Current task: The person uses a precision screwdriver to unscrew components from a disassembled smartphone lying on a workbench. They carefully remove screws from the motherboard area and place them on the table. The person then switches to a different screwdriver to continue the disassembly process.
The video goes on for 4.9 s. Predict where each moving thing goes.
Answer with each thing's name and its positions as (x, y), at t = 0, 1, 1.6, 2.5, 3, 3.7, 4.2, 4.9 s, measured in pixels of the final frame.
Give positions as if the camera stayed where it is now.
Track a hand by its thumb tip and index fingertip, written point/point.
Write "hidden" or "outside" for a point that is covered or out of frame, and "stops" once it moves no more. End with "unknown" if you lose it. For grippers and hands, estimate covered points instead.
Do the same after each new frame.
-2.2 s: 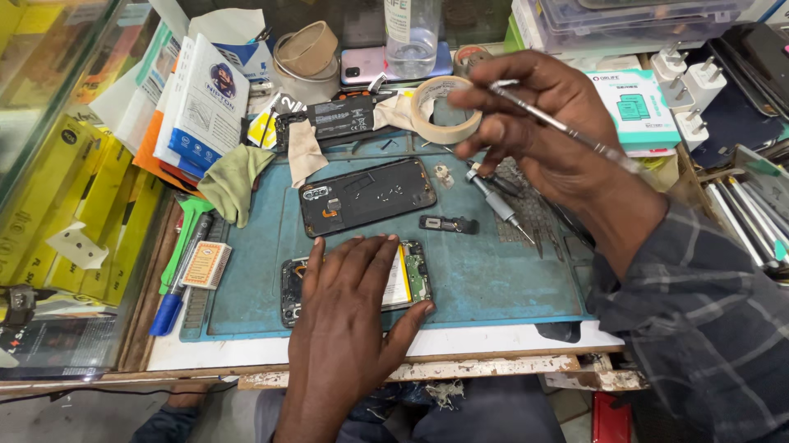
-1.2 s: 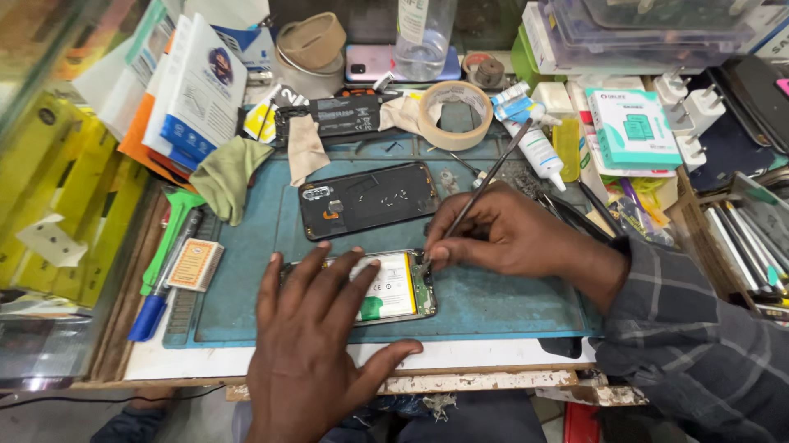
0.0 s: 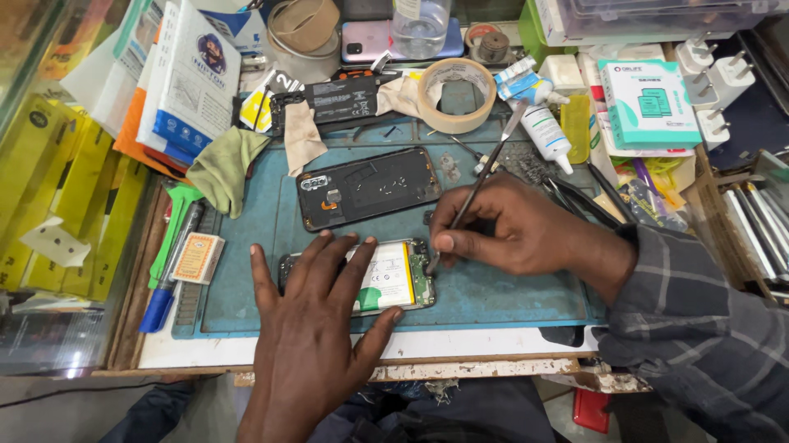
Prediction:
left hand: (395, 311)/(365, 244) (400, 327)/(372, 245) stops
right hand: (440, 246)/(442, 248) (458, 209)/(452, 220) (440, 238)/(442, 235) (443, 253)/(446, 251) stops

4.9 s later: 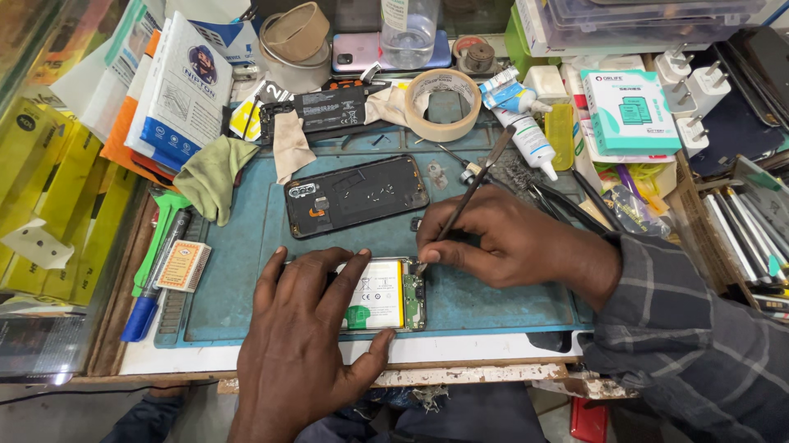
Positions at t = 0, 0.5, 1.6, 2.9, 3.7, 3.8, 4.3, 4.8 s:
thin metal pry tool: (467, 197) (463, 217) (461, 216) (461, 222) (456, 219) (456, 217) (465, 224) (454, 222)
right hand: (427, 261)/(430, 255) (429, 276)/(428, 267) (427, 273)/(426, 266) (428, 277)/(425, 270) stops

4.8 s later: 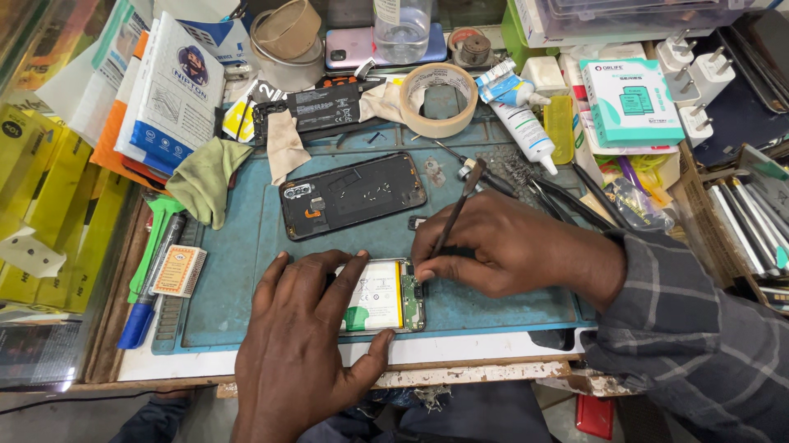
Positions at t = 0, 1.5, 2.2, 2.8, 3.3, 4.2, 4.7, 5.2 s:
thin metal pry tool: (449, 221) (451, 202) (443, 207) (442, 207) (441, 208) (448, 201) stops
right hand: (425, 280)/(427, 271) (420, 266)/(422, 262) (421, 266)/(423, 265) (419, 267)/(420, 263) (419, 269)/(423, 265) (418, 258)/(424, 258) (416, 260)/(418, 252) (418, 257)/(420, 250)

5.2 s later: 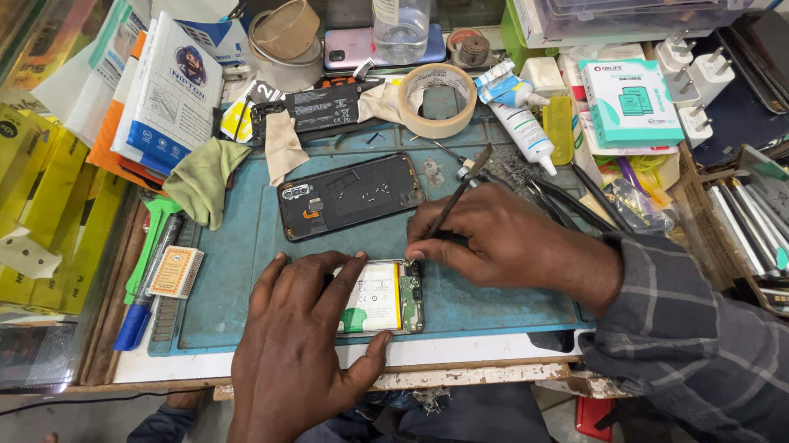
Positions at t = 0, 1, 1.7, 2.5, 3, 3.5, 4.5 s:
thin metal pry tool: (450, 204) (453, 196) (453, 200) (472, 176) (448, 204) (443, 183) (449, 188)
right hand: (415, 258)/(417, 250) (413, 252)/(417, 246) (413, 256)/(417, 252) (417, 240)/(416, 239) (414, 264)/(416, 255) (411, 258)/(421, 244) (409, 250)/(416, 242)

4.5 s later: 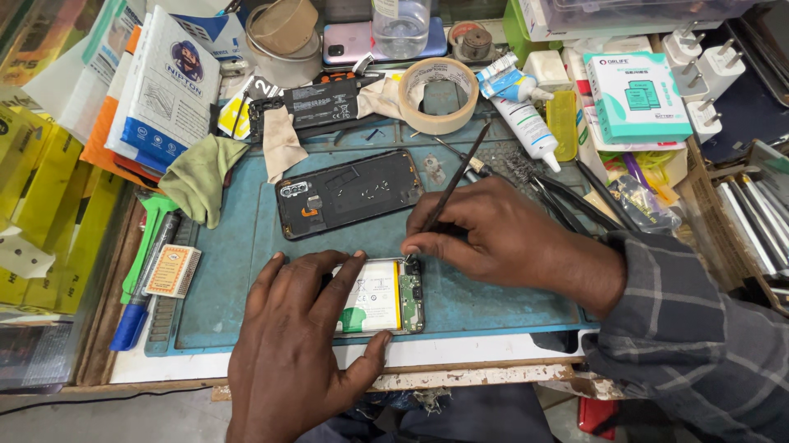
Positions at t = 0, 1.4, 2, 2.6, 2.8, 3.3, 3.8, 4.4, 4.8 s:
thin metal pry tool: (451, 187) (450, 189) (442, 189) (443, 193) (443, 193) (436, 195) (438, 202) (440, 195) (441, 194)
right hand: (410, 250)/(417, 242) (411, 251)/(416, 242) (410, 254)/(419, 246) (410, 259)/(414, 250) (411, 259)/(416, 251) (411, 263)/(418, 255) (412, 272)/(417, 259) (409, 265)/(416, 257) (408, 265)/(418, 258)

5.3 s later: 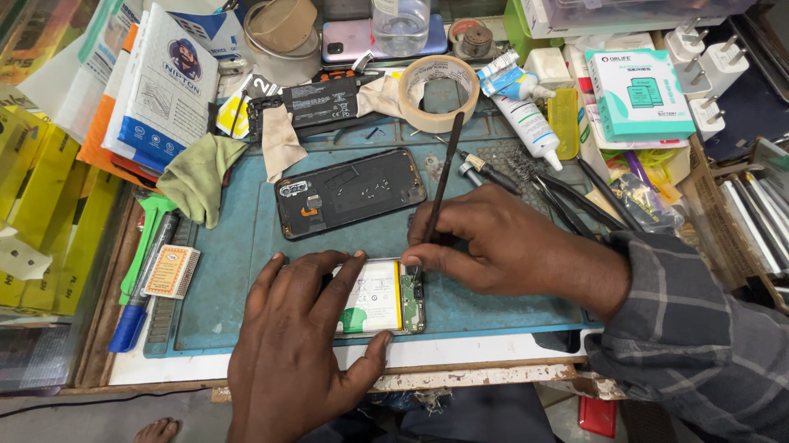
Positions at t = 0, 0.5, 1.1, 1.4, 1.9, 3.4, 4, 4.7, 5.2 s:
thin metal pry tool: (440, 188) (439, 194) (442, 197) (441, 196) (441, 190) (471, 187) (477, 232) (494, 213) (458, 258)
opened smartphone with white battery: (350, 299) (350, 299) (349, 298) (350, 299) (348, 298) (347, 309) (354, 305) (335, 315) (347, 295)
left hand: (383, 337)/(357, 254) (383, 337)/(357, 255) (384, 336)/(356, 254) (383, 337)/(357, 255) (383, 337)/(357, 255) (387, 345)/(360, 267) (392, 340)/(365, 264) (376, 350)/(345, 275) (382, 330)/(357, 260)
right hand: (409, 264)/(416, 256) (410, 266)/(417, 257) (410, 267)/(417, 258) (409, 266)/(416, 258) (410, 265)/(417, 257) (422, 242)/(429, 244) (422, 257)/(417, 244) (420, 239)/(412, 228) (411, 260)/(407, 241)

